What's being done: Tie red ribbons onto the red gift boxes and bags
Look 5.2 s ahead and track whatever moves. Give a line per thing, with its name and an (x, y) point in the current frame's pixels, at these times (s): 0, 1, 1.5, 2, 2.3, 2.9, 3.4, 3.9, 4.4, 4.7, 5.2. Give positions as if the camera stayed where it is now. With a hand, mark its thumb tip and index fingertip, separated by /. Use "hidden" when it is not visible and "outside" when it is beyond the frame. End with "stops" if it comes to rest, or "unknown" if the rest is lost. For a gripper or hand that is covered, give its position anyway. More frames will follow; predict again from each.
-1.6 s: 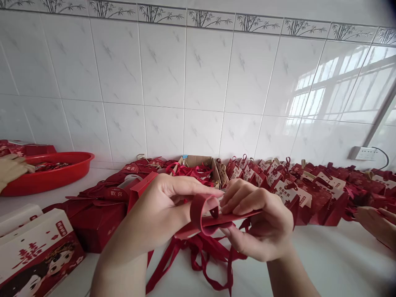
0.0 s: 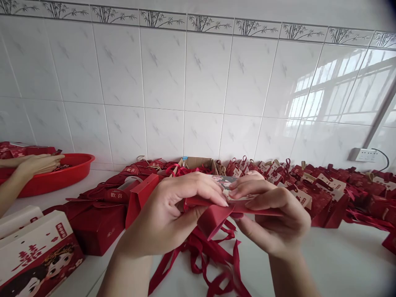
red gift box with cartoon couple: (224, 202) (245, 210) (262, 205) stops
gold ribbon strap: hidden hidden hidden hidden hidden hidden hidden (213, 187) (243, 215) (241, 225) (249, 269)
red ribbon: hidden hidden hidden hidden (185, 171) (245, 187) (225, 221) (225, 221) hidden hidden hidden
left hand: (219, 208)/(232, 211) (198, 167)/(176, 150) (146, 167)/(101, 144) (180, 181)/(168, 186) (190, 174)/(180, 185) (200, 181)/(199, 182) (195, 190)/(199, 192) (198, 193)/(203, 187) (229, 187)/(235, 181) (233, 201)/(238, 200) (236, 240)/(225, 214)
right hand: (238, 213)/(251, 216) (245, 177)/(250, 169) (265, 184)/(267, 183) (274, 166)/(277, 166) (231, 170)/(228, 176) (248, 167)/(258, 183) (224, 183)/(222, 183) (218, 182)/(214, 182) (241, 192)/(243, 192) (240, 207)/(241, 210) (246, 246)/(243, 273)

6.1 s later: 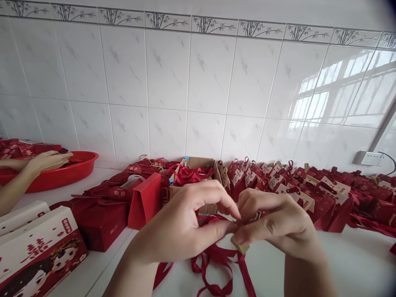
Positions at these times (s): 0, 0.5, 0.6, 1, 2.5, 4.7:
gold ribbon strap: (243, 244) (243, 244) (243, 243) (241, 234) (245, 188) (246, 190)
cardboard box of red ribbons: (195, 173) (195, 173) (195, 173) (195, 173) (193, 182) (195, 187)
left hand: (232, 224)/(237, 227) (225, 222)/(231, 226) (224, 220)/(230, 224) (222, 213)/(226, 218) (211, 199)/(207, 196) (218, 186)/(217, 148)
right hand: (251, 234)/(235, 246) (248, 229)/(230, 239) (245, 229)/(230, 236) (242, 219)/(228, 224) (258, 172)/(256, 165) (258, 175)/(260, 168)

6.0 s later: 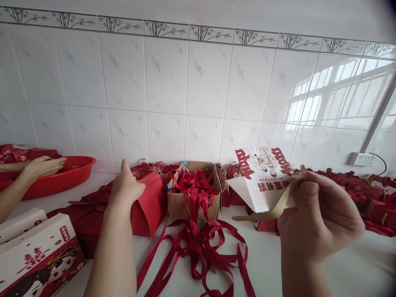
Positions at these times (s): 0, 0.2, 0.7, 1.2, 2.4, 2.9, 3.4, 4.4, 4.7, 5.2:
plain red gift box: hidden (145, 208) (224, 231) (218, 235) (228, 233) (209, 204) (220, 226) (200, 198) (195, 191) (232, 197)
gold ribbon strap: (278, 208) (286, 211) (313, 217) (314, 217) (311, 214) (309, 206) (298, 211) (279, 205) (336, 222) (256, 204)
white printed folded card: (263, 175) (268, 176) (288, 177) (291, 178) (289, 176) (288, 173) (282, 172) (264, 171) (293, 193) (243, 176)
right hand: (304, 182)/(314, 176) (313, 182)/(322, 177) (345, 181)/(355, 180) (353, 180)/(359, 179) (346, 182)/(354, 178) (340, 177)/(351, 173) (326, 180)/(333, 179) (299, 182)/(307, 176) (346, 178)/(355, 171) (270, 170)/(272, 164)

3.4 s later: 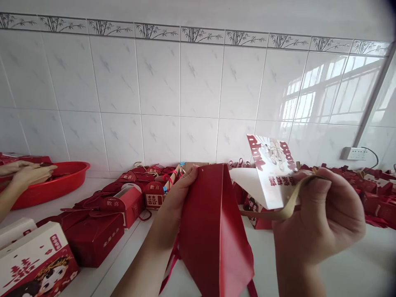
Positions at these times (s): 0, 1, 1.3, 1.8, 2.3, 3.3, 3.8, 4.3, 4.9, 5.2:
plain red gift box: (213, 227) (193, 200) (188, 193) (224, 196) (222, 221) (220, 221) (219, 222) (219, 222) (225, 206) (230, 200)
gold ribbon strap: (288, 208) (270, 203) (325, 217) (250, 203) (238, 194) (230, 210) (225, 215) (225, 214) (224, 188) (223, 185)
white printed folded card: (272, 170) (255, 169) (284, 190) (237, 175) (230, 200) (225, 200) (223, 201) (222, 201) (230, 191) (236, 187)
right hand: (314, 176)/(320, 174) (289, 179)/(295, 172) (333, 173)/(342, 165) (262, 168)/(264, 162) (255, 169)/(253, 163) (240, 182)/(237, 181) (234, 189)/(229, 189) (234, 188)/(228, 188) (235, 178)/(244, 183) (244, 172)/(253, 177)

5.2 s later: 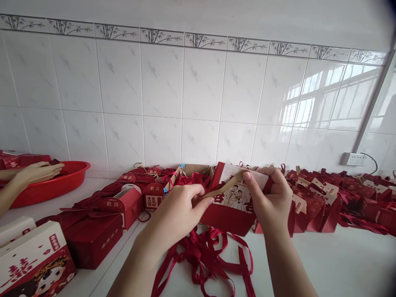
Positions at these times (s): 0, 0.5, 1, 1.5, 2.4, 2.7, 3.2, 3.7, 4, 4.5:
plain red gift box: (231, 203) (218, 222) (223, 221) (224, 220) (222, 208) (223, 206) stops
gold ribbon strap: (224, 187) (186, 188) (203, 218) (205, 206) (203, 217) (204, 212) (203, 212) (202, 214) (201, 210) (198, 203)
white printed folded card: (238, 190) (216, 218) (229, 216) (228, 218) (223, 197) (227, 194) (226, 195) (225, 197) stops
left hand: (211, 196)/(199, 209) (181, 170)/(166, 155) (218, 210)/(224, 207) (217, 197)/(224, 203) (217, 220)/(226, 210) (208, 222)/(224, 207) (215, 214)/(230, 214) (220, 219)/(225, 210) (219, 220)/(223, 206) (210, 205)/(214, 206)
right hand: (246, 175)/(254, 180) (221, 214)/(232, 216) (226, 217)/(236, 219) (229, 218)/(239, 217) (232, 212)/(234, 215) (235, 210)/(237, 214) (235, 211)/(236, 213) (235, 210)/(236, 218) (237, 209)/(237, 221) (232, 209)/(232, 222)

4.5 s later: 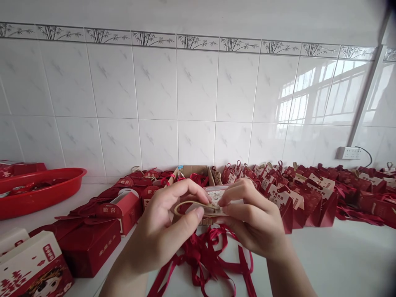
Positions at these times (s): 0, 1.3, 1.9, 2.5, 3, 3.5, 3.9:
plain red gift box: (215, 206) (215, 208) (219, 205) (214, 202) (215, 209) (246, 208) (247, 219)
gold ribbon strap: (191, 206) (189, 216) (211, 216) (198, 207) (199, 196) (248, 180) (246, 183)
white printed folded card: (215, 199) (216, 200) (218, 197) (216, 190) (214, 203) (244, 194) (245, 207)
left hand: (203, 207)/(207, 208) (209, 212)/(215, 218) (203, 201)/(218, 196) (211, 214)/(217, 201) (206, 193)/(215, 193) (189, 184)/(182, 162) (191, 194)/(184, 171)
right hand: (226, 210)/(225, 224) (226, 211)/(222, 225) (234, 205)/(228, 224) (225, 201)/(225, 209) (219, 196)/(226, 201) (246, 182)/(251, 186) (242, 193)/(250, 191)

